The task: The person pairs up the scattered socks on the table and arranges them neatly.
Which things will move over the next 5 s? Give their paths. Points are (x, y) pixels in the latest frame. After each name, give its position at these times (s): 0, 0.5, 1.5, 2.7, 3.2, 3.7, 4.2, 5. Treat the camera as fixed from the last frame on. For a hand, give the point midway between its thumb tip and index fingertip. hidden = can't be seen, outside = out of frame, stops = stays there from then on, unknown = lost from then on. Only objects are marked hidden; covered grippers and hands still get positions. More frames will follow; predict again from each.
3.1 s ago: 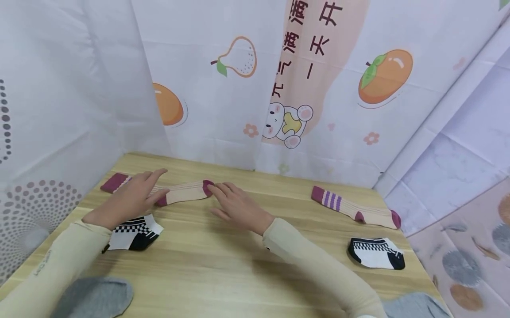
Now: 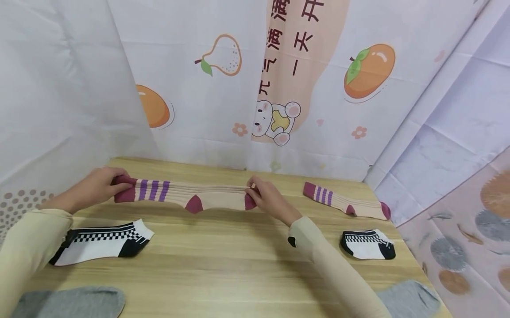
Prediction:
beige sock with purple stripes: (190, 196) (207, 206) (245, 241) (262, 275) (262, 281) stops
left hand: (125, 187) (143, 197) (176, 227) (202, 272) (207, 252) (238, 235) (264, 219) (288, 199)
right hand: (244, 191) (263, 202) (301, 239) (316, 269) (332, 270) (351, 254) (368, 244) (379, 226)

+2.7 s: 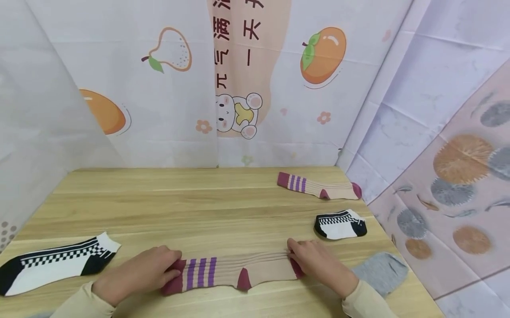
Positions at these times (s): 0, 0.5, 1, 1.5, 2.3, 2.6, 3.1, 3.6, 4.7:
beige sock with purple stripes: (321, 188) (321, 188) (321, 188) (321, 188) (321, 188) (321, 188) (321, 188) (316, 190) (304, 203)
left hand: (173, 276) (175, 256) (206, 234) (233, 214) (258, 191) (262, 187) (270, 188) (274, 189) (267, 192)
right hand: (289, 256) (303, 255) (320, 237) (337, 225) (348, 206) (349, 201) (338, 195) (333, 195) (327, 198)

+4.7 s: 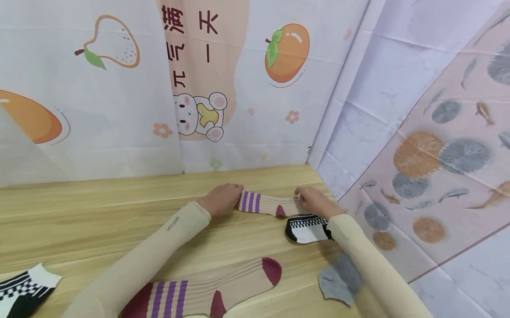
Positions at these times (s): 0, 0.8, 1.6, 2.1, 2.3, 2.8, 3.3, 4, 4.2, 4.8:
beige sock with purple stripes: (277, 205) (269, 199) (251, 202) (237, 219) (230, 229) (220, 259) (214, 292) (212, 301) (210, 300) (211, 297)
left hand: (237, 197) (227, 195) (198, 203) (175, 224) (165, 233) (147, 268) (137, 308) outside (126, 317) (139, 290)
right hand: (298, 198) (301, 190) (293, 191) (285, 206) (283, 215) (277, 239) (269, 267) (271, 280) (272, 283) (269, 262)

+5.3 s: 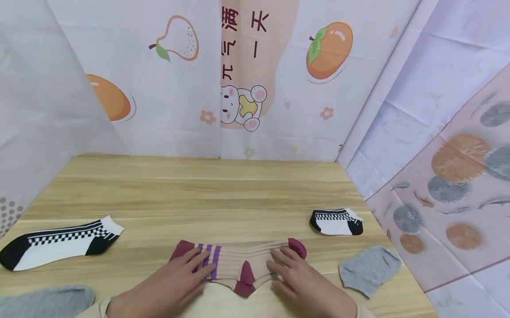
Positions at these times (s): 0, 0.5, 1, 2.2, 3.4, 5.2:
beige sock with purple stripes: (237, 285) (239, 283) (238, 267) (236, 229) hidden hidden
beige sock with purple stripes: (241, 262) (241, 258) (241, 244) (240, 213) (240, 175) (239, 172)
left hand: (208, 281) (206, 276) (206, 259) (209, 223) (218, 177) unknown
right hand: (267, 276) (266, 271) (267, 258) (261, 223) (257, 179) (137, 214)

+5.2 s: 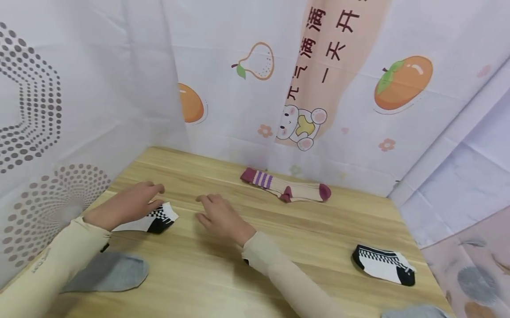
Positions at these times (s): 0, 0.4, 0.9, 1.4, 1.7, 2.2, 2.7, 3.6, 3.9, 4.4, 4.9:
black and white checkered sock: (142, 220) (142, 220) (133, 216) (130, 221) (136, 215) (155, 208) (187, 211) (257, 232) (276, 234) (302, 238) (304, 245)
right hand: (194, 208) (173, 210) (161, 212) (166, 216) (174, 211) (199, 205) (230, 208) (290, 233) (304, 238) (318, 249) (314, 259)

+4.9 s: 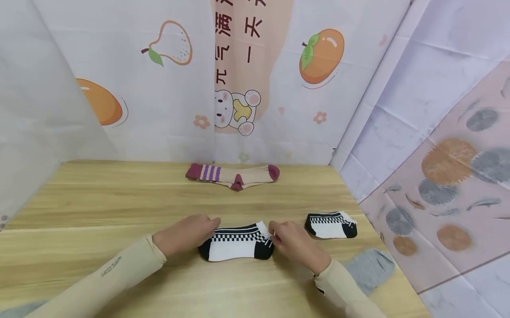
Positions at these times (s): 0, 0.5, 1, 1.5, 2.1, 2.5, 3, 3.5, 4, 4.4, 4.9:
black and white checkered sock: (236, 242) (246, 252) stops
black and white checkered sock: (331, 225) (331, 225) (331, 225) (331, 225) (325, 229) (323, 219) (317, 216) (304, 217) (269, 225) (240, 236) (238, 242)
left hand: (210, 235) (219, 230) (259, 224) (291, 222) (299, 225) (292, 215) (283, 210) (268, 210) (232, 221) (204, 235) (202, 243)
right hand: (271, 240) (287, 233) (326, 220) (341, 213) (341, 224) (346, 217) (345, 213) (330, 213) (297, 222) (271, 227) (263, 233)

